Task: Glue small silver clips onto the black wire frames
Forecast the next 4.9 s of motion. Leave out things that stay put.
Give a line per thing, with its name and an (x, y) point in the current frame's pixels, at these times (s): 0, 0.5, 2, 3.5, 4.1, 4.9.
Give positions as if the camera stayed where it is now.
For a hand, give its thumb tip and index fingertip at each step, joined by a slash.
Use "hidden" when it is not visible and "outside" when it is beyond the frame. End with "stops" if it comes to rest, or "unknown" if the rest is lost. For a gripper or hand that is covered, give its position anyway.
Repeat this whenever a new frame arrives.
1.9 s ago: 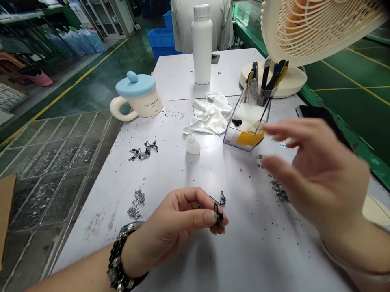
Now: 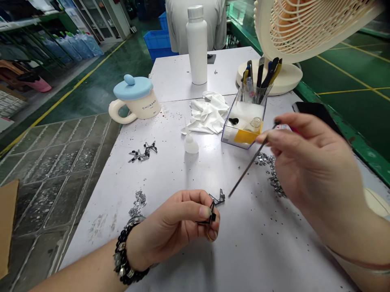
black wire frame: (210, 216) (217, 215) (219, 219) (208, 218) (206, 211) (207, 211)
thin black applicator stick: (252, 161) (275, 109) (261, 111) (259, 114) (264, 148) (232, 172)
left hand: (212, 214)/(210, 214) (220, 217)/(215, 215) (220, 221)/(217, 219) (207, 220)/(206, 216) (204, 210)/(202, 208) (205, 213)/(202, 214)
right hand: (273, 132)/(287, 115) (282, 116)/(296, 87) (222, 221)/(217, 215) (260, 115)/(258, 95) (279, 131)/(281, 102) (246, 145)/(249, 129)

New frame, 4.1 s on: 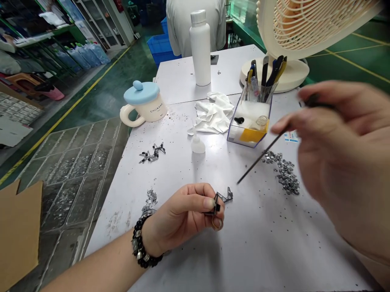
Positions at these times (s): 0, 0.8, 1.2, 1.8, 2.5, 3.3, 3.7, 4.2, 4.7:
black wire frame: (216, 206) (217, 206) (220, 209) (224, 206) (224, 202) (220, 201) (222, 199) (225, 200) (226, 203)
thin black applicator stick: (271, 144) (241, 167) (315, 91) (303, 95) (295, 99) (267, 109) stops
left hand: (214, 204)/(212, 203) (216, 207)/(213, 208) (222, 210)/(217, 208) (226, 209)/(221, 206) (226, 205)/(220, 203) (223, 203)/(218, 200) (224, 203)/(219, 199) (188, 164)/(182, 158) (146, 201)/(153, 194)
right hand: (286, 127)/(287, 99) (253, 142)/(256, 127) (342, 77)/(386, 37) (315, 95)/(352, 49) (292, 102)/(311, 64) (227, 201)/(226, 194) (227, 201)/(228, 197) (237, 199)/(235, 196) (240, 195)/(239, 190)

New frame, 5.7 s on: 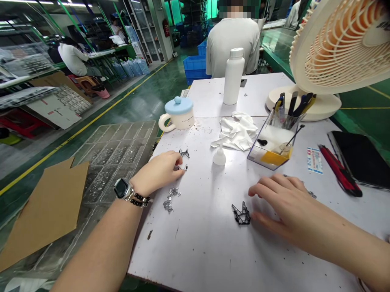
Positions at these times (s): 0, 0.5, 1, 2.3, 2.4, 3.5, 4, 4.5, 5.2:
black wire frame: (182, 167) (221, 182) (241, 208) (243, 217) (245, 221) (248, 232) (247, 226) (246, 223) (246, 223)
small white glue bottle: (219, 157) (219, 157) (219, 157) (305, 161) (334, 180) (318, 213) (329, 211) (339, 210) (347, 190)
left hand: (183, 170)/(181, 170) (218, 186)/(214, 188) (240, 219)/(240, 194) (242, 228)/(239, 207) (245, 233)/(242, 212) (249, 244)/(247, 221) (246, 239)/(244, 217) (245, 234)/(243, 211) (246, 234)/(244, 213)
right hand: (255, 210)/(252, 203) (244, 203)/(240, 198) (238, 201)/(245, 216) (309, 153)/(309, 168) (324, 170)/(320, 183) (284, 203)/(291, 206) unknown

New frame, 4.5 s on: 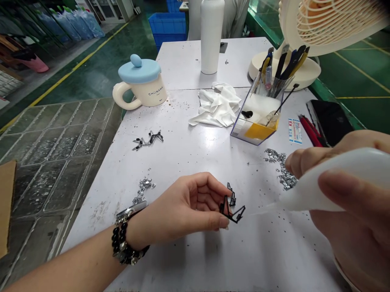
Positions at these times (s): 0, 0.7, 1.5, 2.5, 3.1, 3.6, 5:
black wire frame: (232, 213) (233, 213) (230, 289) (226, 252) (228, 225) (226, 208) (226, 210)
small white glue bottle: (338, 183) (354, 160) (192, 137) stops
small silver clip: hidden hidden hidden (260, 163) (256, 174) (231, 205) hidden
left hand: (232, 227)/(229, 199) (233, 227)/(229, 201) outside (225, 291)/(232, 238) (229, 241)/(229, 215) (227, 217)/(228, 200) (223, 217)/(228, 207)
right hand: (292, 204)/(337, 182) (359, 151)/(346, 154) (179, 168)/(175, 164) (263, 162)/(261, 156) (256, 180)/(259, 168) (232, 207)/(234, 202) (227, 212)/(232, 210)

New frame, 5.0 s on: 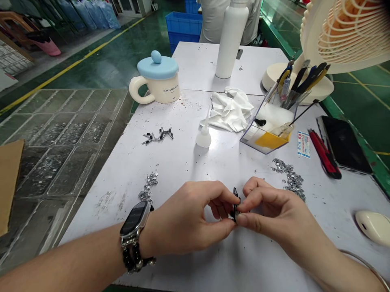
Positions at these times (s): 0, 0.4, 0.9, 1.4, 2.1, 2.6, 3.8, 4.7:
black wire frame: (235, 214) (234, 214) (240, 203) (241, 202) (244, 210) (244, 210) (242, 210) (238, 203)
thin black applicator stick: (300, 116) (300, 116) (300, 116) (300, 116) (301, 119) (284, 174) (299, 115) (299, 115)
left hand: (232, 221)/(237, 212) (230, 222)/(239, 212) (241, 217)/(234, 194) (243, 216)/(233, 195) (247, 232)/(234, 205) (249, 228)/(234, 204) (248, 226)/(234, 202) (243, 212)/(232, 194)
right hand: (236, 217)/(241, 215) (239, 212)/(237, 216) (255, 212)/(258, 191) (250, 210)/(252, 196) (309, 114)/(314, 95) (298, 158)/(337, 140) (318, 115)/(349, 83) (286, 170)/(282, 168)

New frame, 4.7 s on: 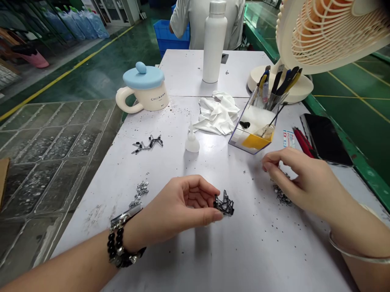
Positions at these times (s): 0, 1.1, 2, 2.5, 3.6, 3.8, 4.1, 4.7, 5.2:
left hand: (227, 216)/(219, 198) (224, 219)/(220, 198) (223, 220)/(221, 201) (224, 219)/(222, 200) (223, 220)/(225, 202) (224, 219)/(226, 203) (224, 220)/(224, 202) stops
right hand: (270, 170)/(266, 168) (236, 196)/(237, 204) (233, 195)/(235, 204) (235, 197)/(236, 210) stops

